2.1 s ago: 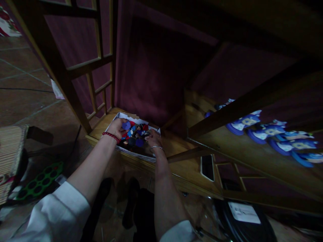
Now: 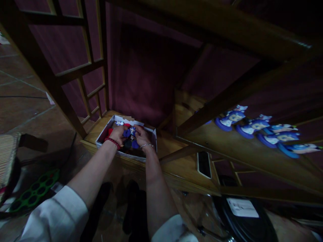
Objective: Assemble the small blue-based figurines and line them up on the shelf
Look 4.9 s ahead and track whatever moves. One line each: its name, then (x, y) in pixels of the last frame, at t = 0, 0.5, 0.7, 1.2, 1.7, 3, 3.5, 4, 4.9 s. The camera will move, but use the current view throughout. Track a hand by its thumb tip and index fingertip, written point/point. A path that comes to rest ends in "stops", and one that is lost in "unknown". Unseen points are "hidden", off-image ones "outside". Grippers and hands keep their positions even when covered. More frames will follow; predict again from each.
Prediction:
small purple-and-white figurine with round blue base: (127, 134) (126, 133) (126, 133) (126, 133) (129, 133) (146, 143) stops
left hand: (129, 129)/(129, 127) (128, 129)/(128, 127) (128, 129)/(127, 127) (128, 129)/(128, 127) (131, 130)/(131, 128) (136, 132)/(136, 128) (136, 131)/(138, 130) (135, 132)/(138, 131) (133, 131)/(136, 130)
right hand: (136, 133)/(133, 125) (135, 133)/(133, 125) (136, 134)/(133, 126) (134, 134)/(132, 126) (133, 134)/(132, 127) (145, 140)/(145, 138) (145, 142)/(144, 138) stops

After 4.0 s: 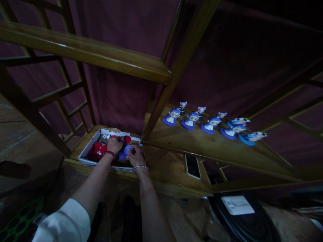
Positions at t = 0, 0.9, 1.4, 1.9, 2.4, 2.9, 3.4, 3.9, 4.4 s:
small purple-and-white figurine with round blue base: (129, 151) (128, 151) (129, 148) (126, 146) (122, 144) (120, 141) (120, 139) stops
right hand: (129, 149)/(128, 146) (128, 150)/(127, 147) (130, 150)/(129, 144) (126, 146)/(128, 143) (124, 144)/(126, 142) (122, 145)/(124, 141) (122, 143)/(124, 139) stops

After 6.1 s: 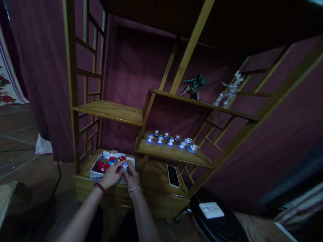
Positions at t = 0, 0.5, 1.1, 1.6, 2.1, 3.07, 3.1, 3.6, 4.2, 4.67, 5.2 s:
small purple-and-white figurine with round blue base: (125, 166) (131, 184) (139, 202) (128, 191) (122, 184) (120, 185) (120, 185) (120, 185) (121, 185) (121, 187) (121, 189)
right hand: (123, 169)/(125, 163) (126, 193)/(128, 181) (134, 206)/(139, 193) (124, 196)/(127, 183) (120, 190)/(121, 181) (122, 189)/(120, 175) (122, 189)/(121, 175) (122, 188)/(119, 174) (122, 188)/(121, 175) (122, 188)/(122, 176) (124, 190)/(121, 178)

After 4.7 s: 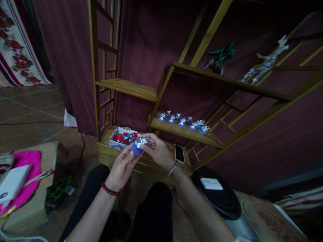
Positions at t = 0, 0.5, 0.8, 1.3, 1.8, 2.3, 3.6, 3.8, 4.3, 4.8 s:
small purple-and-white figurine with round blue base: (140, 145) (140, 146) (141, 147) (140, 148) (140, 150) stops
left hand: (134, 150)/(135, 142) (135, 151)/(137, 145) (135, 151)/(137, 146) (134, 152)/(138, 148) (134, 154)/(138, 149) (135, 157)/(137, 149) stops
right hand: (141, 146)/(141, 138) (142, 147)/(140, 139) (143, 148)/(140, 141) (142, 150)/(139, 142) (141, 152)/(137, 145) (140, 154)/(136, 146) (140, 153)/(137, 145) (140, 153)/(137, 145) (141, 152)/(137, 144) (141, 153)/(140, 147)

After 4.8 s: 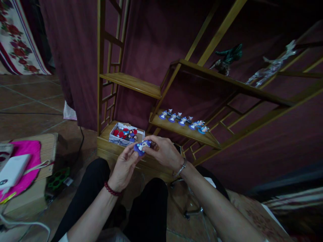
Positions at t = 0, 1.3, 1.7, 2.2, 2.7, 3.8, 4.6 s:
small purple-and-white figurine with round blue base: (142, 147) (141, 148) (140, 148) (142, 145) (145, 147) (161, 151) (169, 135)
left hand: (138, 152)/(137, 144) (136, 152)/(139, 146) (135, 151)/(138, 144) (137, 151)/(138, 142) (140, 153)/(141, 144) (156, 158)/(155, 149) (165, 140)/(163, 134)
right hand: (143, 148)/(142, 142) (143, 149)/(138, 141) (143, 149)/(136, 141) (143, 149)/(140, 135) (145, 149)/(143, 141) (158, 162)/(159, 140) (165, 143)/(167, 129)

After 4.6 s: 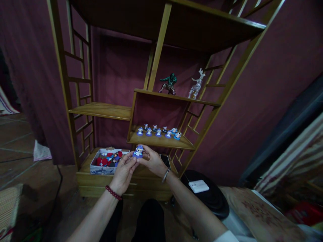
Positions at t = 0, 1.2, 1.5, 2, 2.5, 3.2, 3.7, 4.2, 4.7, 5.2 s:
small purple-and-white figurine with round blue base: (139, 152) (146, 138) (143, 136) stops
left hand: (136, 158)/(134, 153) (142, 153)/(144, 142) (137, 150)/(140, 140) (134, 151)/(137, 141) (134, 152)/(137, 142) (134, 150)/(138, 140) (133, 150)/(141, 141) stops
right hand: (137, 161)/(137, 147) (143, 143)/(146, 132) (141, 141)/(143, 131) (139, 140)/(141, 132) (139, 140)/(140, 134) (141, 138)/(140, 135) (141, 138)/(140, 136) stops

